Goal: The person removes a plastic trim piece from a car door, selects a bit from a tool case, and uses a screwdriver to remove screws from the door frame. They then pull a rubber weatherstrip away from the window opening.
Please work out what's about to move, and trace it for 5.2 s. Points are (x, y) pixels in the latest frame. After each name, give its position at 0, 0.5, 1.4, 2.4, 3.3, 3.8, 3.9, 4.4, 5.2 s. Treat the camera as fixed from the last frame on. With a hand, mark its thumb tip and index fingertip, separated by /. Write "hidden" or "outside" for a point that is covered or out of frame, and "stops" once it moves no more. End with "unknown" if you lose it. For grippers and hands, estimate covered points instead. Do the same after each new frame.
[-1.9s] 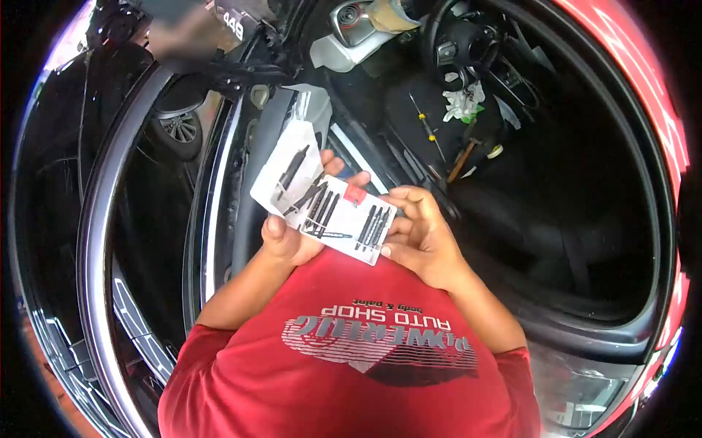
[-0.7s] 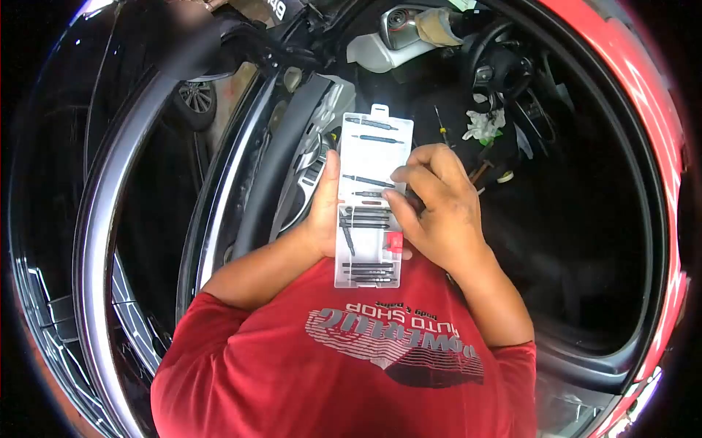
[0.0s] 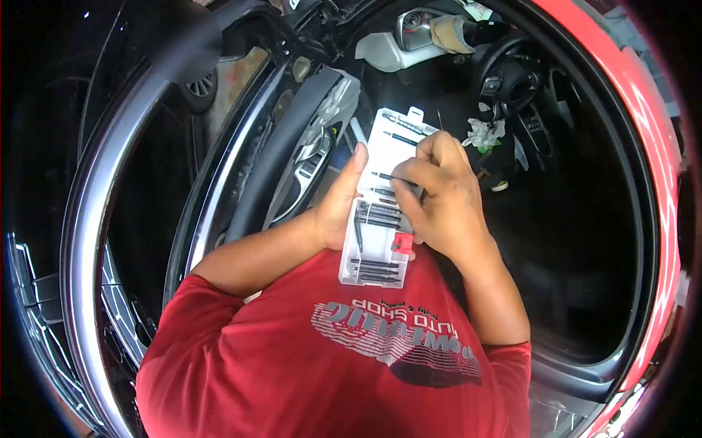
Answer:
dark double-ended screwdriver bit: (359, 235) (349, 231) (368, 236) (439, 223) (461, 175) (448, 140) (439, 138) (406, 132) (413, 134)
left hand: (354, 140)/(420, 167) (343, 140)/(416, 169) (338, 141)/(407, 151) (347, 142)/(412, 161) (351, 145)/(419, 165) (350, 143)/(417, 161) (354, 143)/(419, 163) (360, 148)/(420, 174) (368, 148)/(424, 173)
right hand: (404, 184)/(408, 176) (418, 215)/(421, 197) (376, 249)/(386, 243) (440, 234)/(433, 211) (455, 182)/(458, 170) (449, 143)/(455, 131) (443, 142)/(448, 133) (421, 142)/(414, 131) (434, 155)/(427, 140)

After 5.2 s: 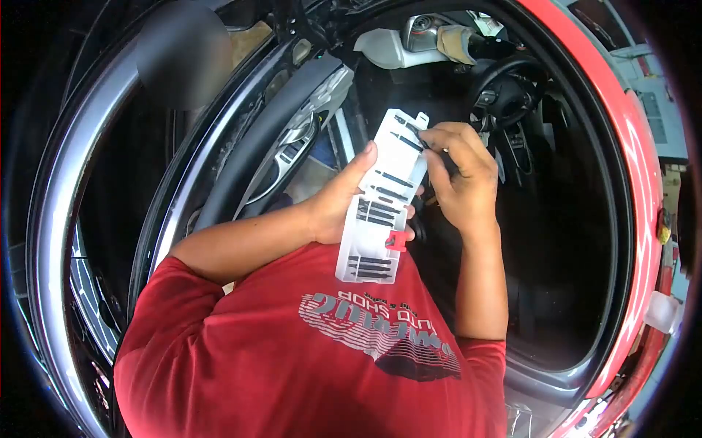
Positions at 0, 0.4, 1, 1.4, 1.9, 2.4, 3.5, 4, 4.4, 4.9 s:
left hand: (368, 137)/(418, 170) (363, 132)/(419, 163) (366, 134)/(421, 169) (358, 130)/(425, 165) (349, 130)/(420, 178) (353, 130)/(422, 175) (347, 130)/(413, 173) (351, 130)/(412, 168) stops
right hand: (432, 154)/(429, 139) (435, 144)/(437, 134) (430, 147)/(430, 137) (434, 143)/(436, 129) (441, 215)/(444, 210) (440, 227)/(446, 221) (431, 229)/(434, 219) (429, 238)/(429, 227) (435, 234)/(435, 224) (444, 225)/(445, 210)

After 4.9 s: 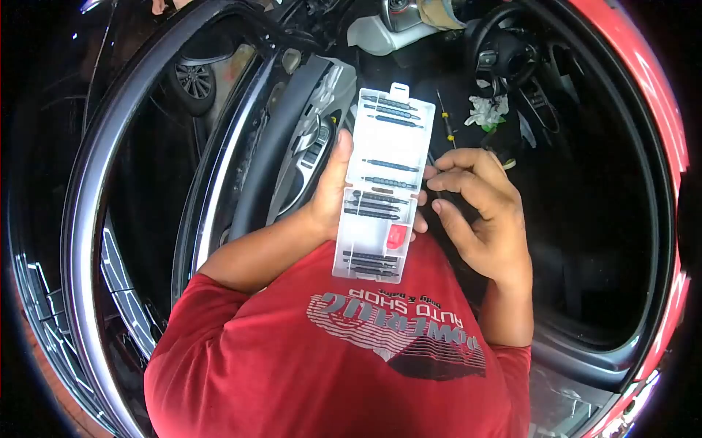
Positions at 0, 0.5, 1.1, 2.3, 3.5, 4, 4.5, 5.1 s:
dark double-ended screwdriver bit: (392, 111) (399, 112) (404, 109) (408, 110) (404, 117) (394, 115) (398, 118) hidden
left hand: (331, 126)/(420, 152) (334, 124)/(422, 148) (337, 124)/(428, 142) (342, 123)/(431, 141) (339, 129)/(428, 157) (334, 127)/(420, 151) (338, 128)/(425, 156) (337, 134)/(424, 163)
right hand: (447, 203)/(441, 187) (442, 203)/(439, 178) (450, 197)/(444, 149) (445, 197)/(442, 141) (443, 215)/(435, 193) (440, 217)/(435, 205) (446, 219)/(441, 207) (478, 222)/(477, 201)

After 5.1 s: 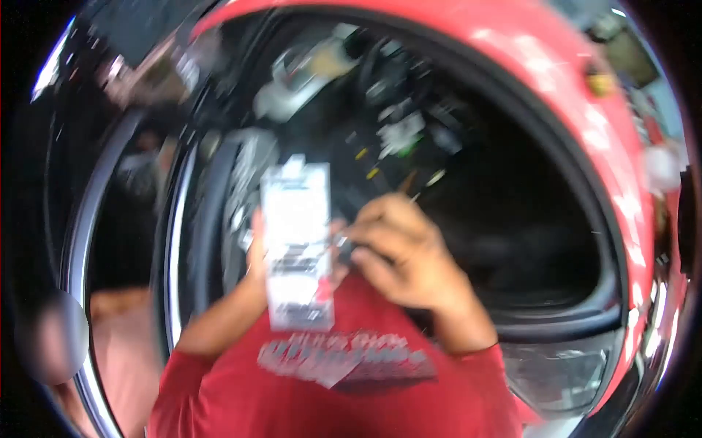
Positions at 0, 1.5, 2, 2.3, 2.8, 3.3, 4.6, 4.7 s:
clear plastic bit case with red latch: (298, 245) (316, 234) outside outside (552, 14) (546, 15) stops
stubby black and silver screwdriver: hidden (653, 339) (653, 331) (652, 339) (628, 380) (433, 283) (357, 274) (353, 270)
left hand: (246, 210)/(324, 212) (300, 166)/(356, 193) unknown

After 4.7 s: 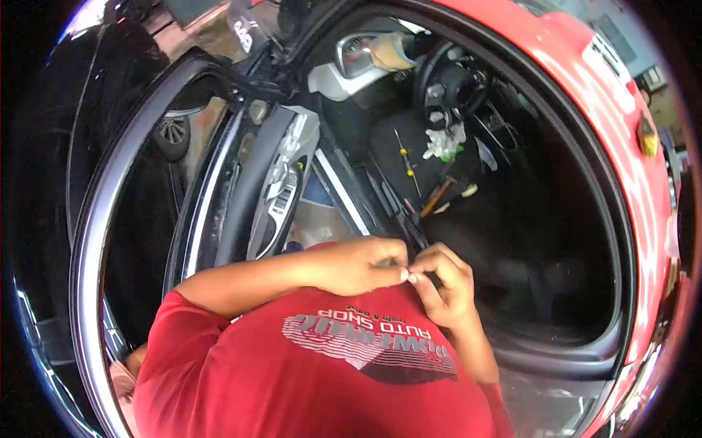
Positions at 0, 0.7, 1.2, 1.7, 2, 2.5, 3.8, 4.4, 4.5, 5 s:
stubby black and silver screwdriver: (388, 265) hidden hidden hidden hidden hidden (367, 234) (336, 241) (319, 232) (296, 238)
dark double-ended screwdriver bit: hidden hidden hidden hidden hidden hidden (406, 248) (384, 226) (392, 217) (323, 231)
left hand: (405, 277)/(401, 274) (401, 272)/(397, 272) (400, 274)/(394, 275) (398, 283)/(392, 275) (397, 289)/(394, 286) (404, 285)/(395, 286) (395, 244)/(397, 238) (358, 247)/(362, 240) (340, 237)/(347, 231) (313, 241)/(308, 229)
right hand: (414, 275)/(417, 271) (407, 274)/(406, 266) (403, 280)/(405, 275) (412, 291)/(403, 281) (408, 295)/(412, 294) (410, 288)/(419, 287) (421, 258)/(415, 269) (388, 221)/(384, 207) (391, 208)/(385, 194) (339, 231)/(329, 223)

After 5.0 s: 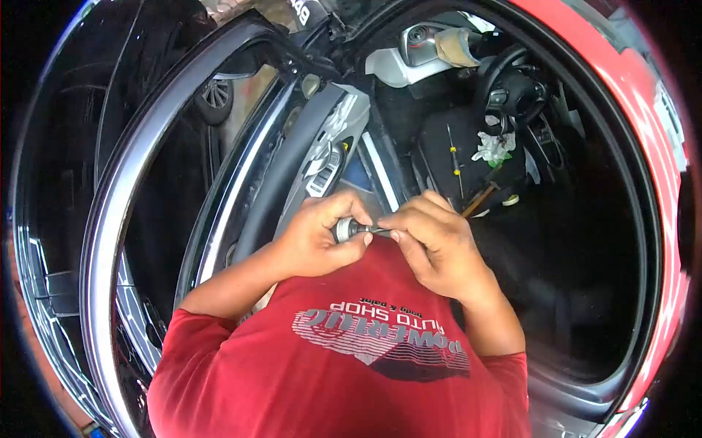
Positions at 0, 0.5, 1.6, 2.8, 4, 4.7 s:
stubby black and silver screwdriver: (347, 230) (339, 225) (273, 99) (277, 90) stops
left hand: (365, 237)/(364, 224) (355, 239)/(363, 208) (263, 112)/(265, 84) (276, 106)/(272, 81) stops
right hand: (398, 233)/(390, 224) (368, 227)/(371, 192) (280, 86)/(291, 85) (277, 80)/(296, 77) stops

